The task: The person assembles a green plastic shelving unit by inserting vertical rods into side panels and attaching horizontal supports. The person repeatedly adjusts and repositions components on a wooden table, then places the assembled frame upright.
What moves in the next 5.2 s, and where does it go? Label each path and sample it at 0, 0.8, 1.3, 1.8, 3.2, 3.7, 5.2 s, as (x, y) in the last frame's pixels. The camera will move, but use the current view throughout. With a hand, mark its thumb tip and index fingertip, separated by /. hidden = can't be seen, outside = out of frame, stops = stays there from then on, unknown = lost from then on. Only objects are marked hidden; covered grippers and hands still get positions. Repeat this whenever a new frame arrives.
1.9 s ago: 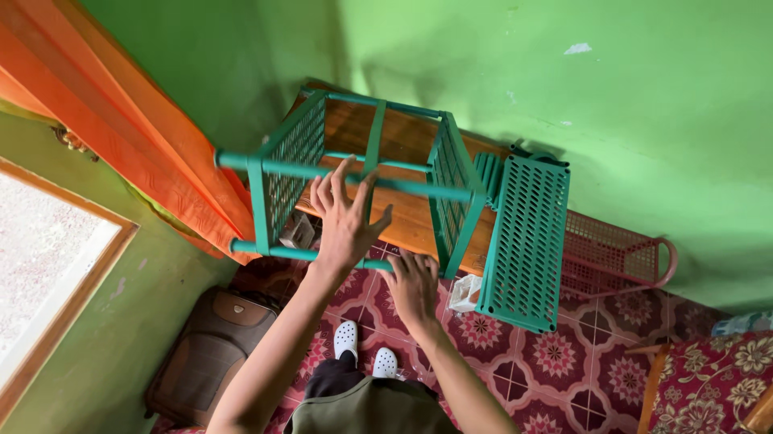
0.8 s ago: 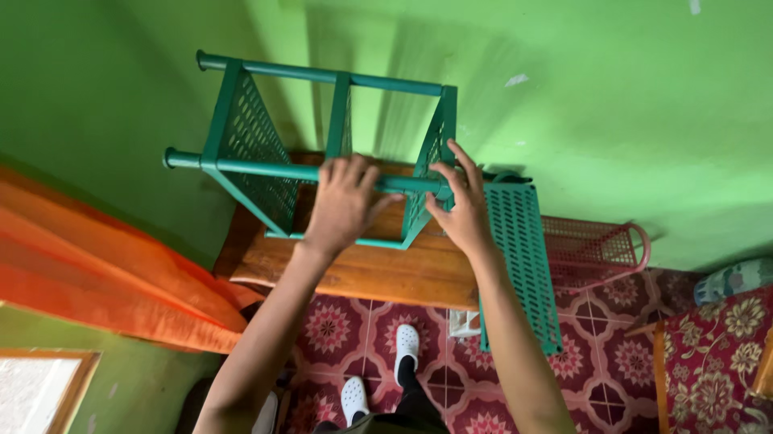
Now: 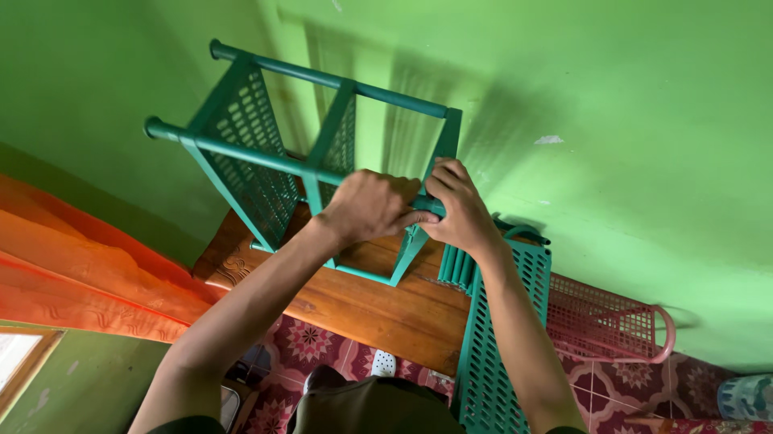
green plastic rack frame: (294, 165) (303, 144) (314, 149) (315, 164) (294, 227) (294, 215) (283, 218)
green perforated shelf panel: (430, 195) (439, 180) (446, 190) (455, 198) (402, 238) (400, 220) (395, 219)
short green plastic rod: (365, 275) (378, 242) (364, 253) (357, 283) (347, 337) (350, 309) (340, 320)
short green plastic rod: (380, 193) (381, 179) (402, 179) (414, 168) (373, 135) (370, 123) (365, 135)
short green plastic rod: hidden (388, 196) (386, 206) (380, 233) (350, 331) hidden hidden
left hand: (432, 220)/(400, 196) (384, 200)/(349, 187) (344, 220)/(340, 221) (342, 237)/(336, 234) (333, 249)/(318, 216) (337, 243)/(318, 211) (384, 329)/(359, 320)
right hand: (421, 212)/(430, 196) (421, 198)/(452, 171) (397, 257)/(408, 248) (402, 276)/(411, 272) (393, 282)/(399, 268) (391, 254)/(401, 247) (377, 325)/(381, 303)

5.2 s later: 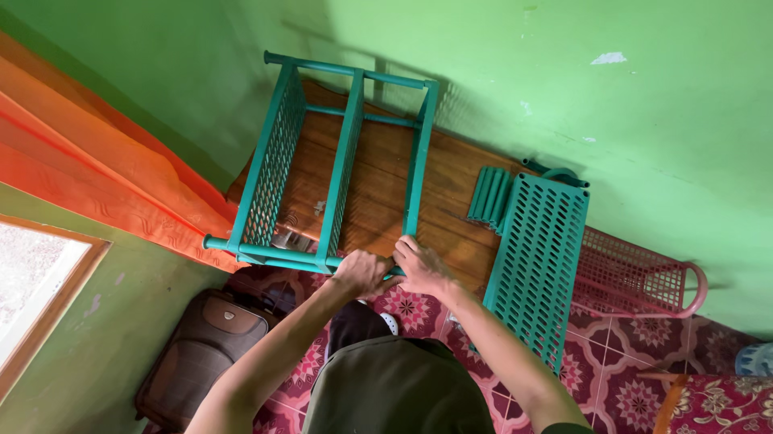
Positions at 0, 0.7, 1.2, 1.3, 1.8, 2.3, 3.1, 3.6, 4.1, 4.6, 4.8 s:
green perforated shelf panel: (418, 175) (415, 171) (417, 167) (417, 167) (423, 174) (434, 180) (441, 185) (456, 207) (490, 234) (532, 271) (534, 272)
short green plastic rod: (395, 80) (388, 78) (389, 75) (389, 75) (394, 76) (418, 93) stops
left hand: (403, 280)/(379, 272) (407, 281)/(382, 271) (411, 280)/(379, 274) (411, 280)/(379, 273) (412, 282)/(396, 253) (450, 229)/(432, 202) (448, 230)/(436, 194) (441, 250)/(437, 226) (443, 264)/(445, 241) (478, 304)/(480, 281) (483, 311)/(480, 288)
right hand: (396, 278)/(401, 257) (392, 285)/(402, 259) (404, 275)/(404, 257) (403, 270)/(406, 256) (416, 271)/(422, 259) (420, 276)/(426, 261) (427, 258)/(441, 244) (442, 271)/(449, 266) (498, 291)/(498, 294) (552, 318)/(556, 318) (559, 316)/(564, 315)

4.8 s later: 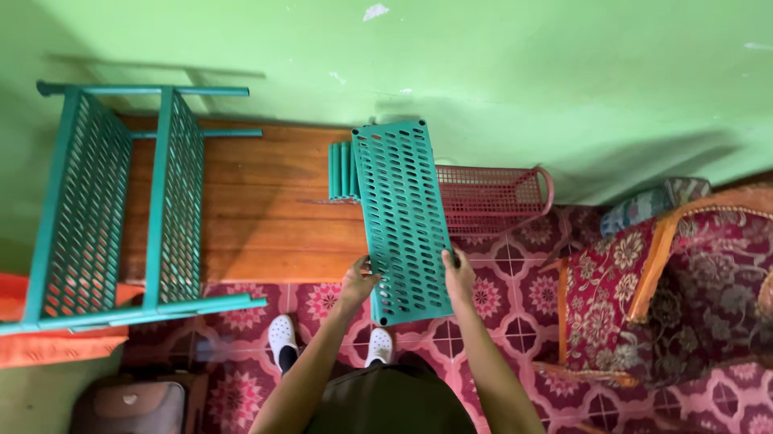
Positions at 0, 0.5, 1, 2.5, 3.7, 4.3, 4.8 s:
green plastic rack frame: (130, 203) (130, 203) (130, 203) (130, 213) (116, 229) (136, 213) (136, 213)
short green plastic rod: (205, 305) (205, 305) (205, 305) (213, 296) (266, 256) (281, 255) (309, 205)
short green plastic rod: (211, 90) (211, 90) (211, 90) (195, 94) (136, 93) (161, 79) (161, 79)
short green plastic rod: (230, 306) (230, 306) (230, 306) (230, 303) (238, 290) (232, 271) (226, 252)
left hand: (379, 276)/(371, 256) (383, 270)/(370, 251) (380, 271)/(369, 259) (197, 305)/(179, 305) (215, 301)/(193, 309) (266, 244)/(262, 238) (316, 211)/(313, 209)
right hand: (443, 252)/(451, 249) (446, 252)/(449, 249) (439, 257)/(452, 248) (213, 308)/(214, 292) (243, 274)/(253, 272) (280, 264)/(292, 260) (322, 231)/(321, 238)

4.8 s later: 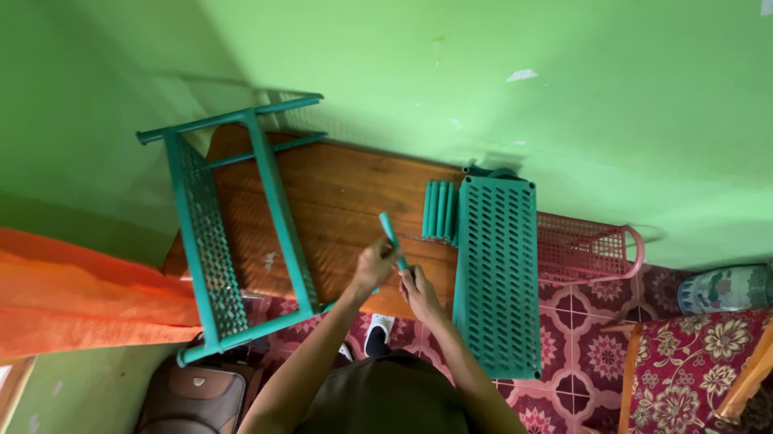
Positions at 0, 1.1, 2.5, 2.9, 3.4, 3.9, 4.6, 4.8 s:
green plastic rack frame: (244, 229) (244, 229) (231, 243) (241, 264) (252, 266) (256, 267) (251, 265) (251, 262)
short green plastic rod: (394, 242) (410, 209) (415, 200) stops
short green plastic rod: (287, 105) (287, 105) (284, 122) (311, 152) (325, 148) (337, 154) (331, 152) (328, 148)
short green plastic rod: (338, 304) (338, 304) (321, 331) (320, 366) (315, 361) hidden hidden hidden
left hand: (400, 250)/(396, 246) (413, 231)/(402, 218) (284, 270)/(250, 240) (296, 289)/(265, 266) (296, 202)/(276, 174) (297, 178)/(278, 138) (288, 183)/(273, 140) (288, 177)/(273, 135)
right hand: (403, 272)/(399, 276) (415, 238)/(412, 240) (339, 284)/(334, 283) (335, 263)/(330, 260) (323, 195)/(323, 177) (305, 155)/(298, 147) (299, 152)/(302, 155) (292, 138)/(293, 140)

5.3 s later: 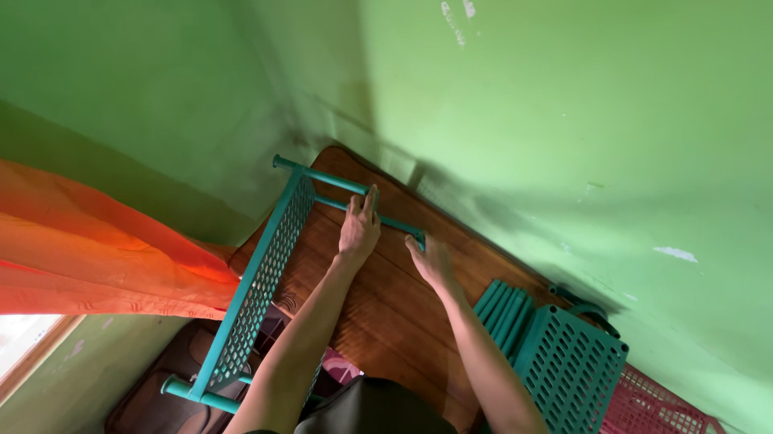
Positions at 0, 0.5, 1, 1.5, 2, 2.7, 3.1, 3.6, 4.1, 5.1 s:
green plastic rack frame: (302, 295) (301, 287) (301, 287) (301, 287) (301, 287) (301, 287) (301, 287) (284, 292) (267, 320) (293, 292)
short green plastic rod: (425, 244) (410, 285) (429, 323) (473, 325) (480, 316) stops
short green plastic rod: hidden hidden (353, 405) (353, 405) (353, 405) (353, 405) (353, 405) (345, 404) (341, 423) outside
left hand: (375, 213)/(372, 181) (401, 306)/(400, 295) (417, 341)/(419, 328) (456, 354)/(453, 346) (470, 342)/(462, 330) (450, 334)/(439, 334) (382, 337)/(373, 334) (307, 415)/(289, 402) (300, 433)/(256, 396) (311, 413)/(315, 390)
right hand: (408, 237)/(416, 245) (424, 247)/(416, 256) (427, 325)/(428, 317) (463, 345)/(467, 337) (470, 344)/(471, 337) (462, 336)/(456, 336) (395, 341)/(391, 339) (325, 399)/(332, 379) (313, 405)/(326, 379) (315, 417)/(338, 383)

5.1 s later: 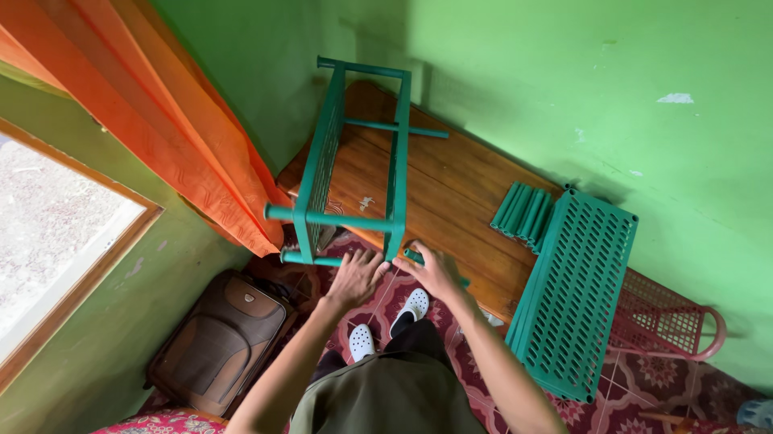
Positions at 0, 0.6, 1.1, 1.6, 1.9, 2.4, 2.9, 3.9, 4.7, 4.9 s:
green plastic rack frame: (360, 166) (371, 179) (379, 171) (379, 171) (379, 171) (379, 171) (379, 171) (379, 185) (378, 200) (376, 199)
short green plastic rod: (436, 268) (422, 266) (445, 293) (503, 274) (522, 235) (533, 219) (530, 213) (540, 211) stops
left hand: (387, 267)/(383, 257) (403, 278)/(401, 264) (434, 303)/(435, 291) (478, 303)/(479, 291) (512, 263)/(511, 256) (524, 239)/(513, 235) (521, 233)/(516, 227) (422, 222)/(411, 201) (413, 236)/(400, 215) (424, 211)/(411, 191)
right hand: (394, 262)/(407, 242) (408, 258)/(419, 255) (434, 270)/(447, 253) (506, 264)/(506, 257) (506, 254)/(507, 250) (519, 247)/(518, 240) (514, 243)/(511, 239) (435, 254)/(431, 250) (441, 241)/(437, 234) (451, 228)/(447, 223)

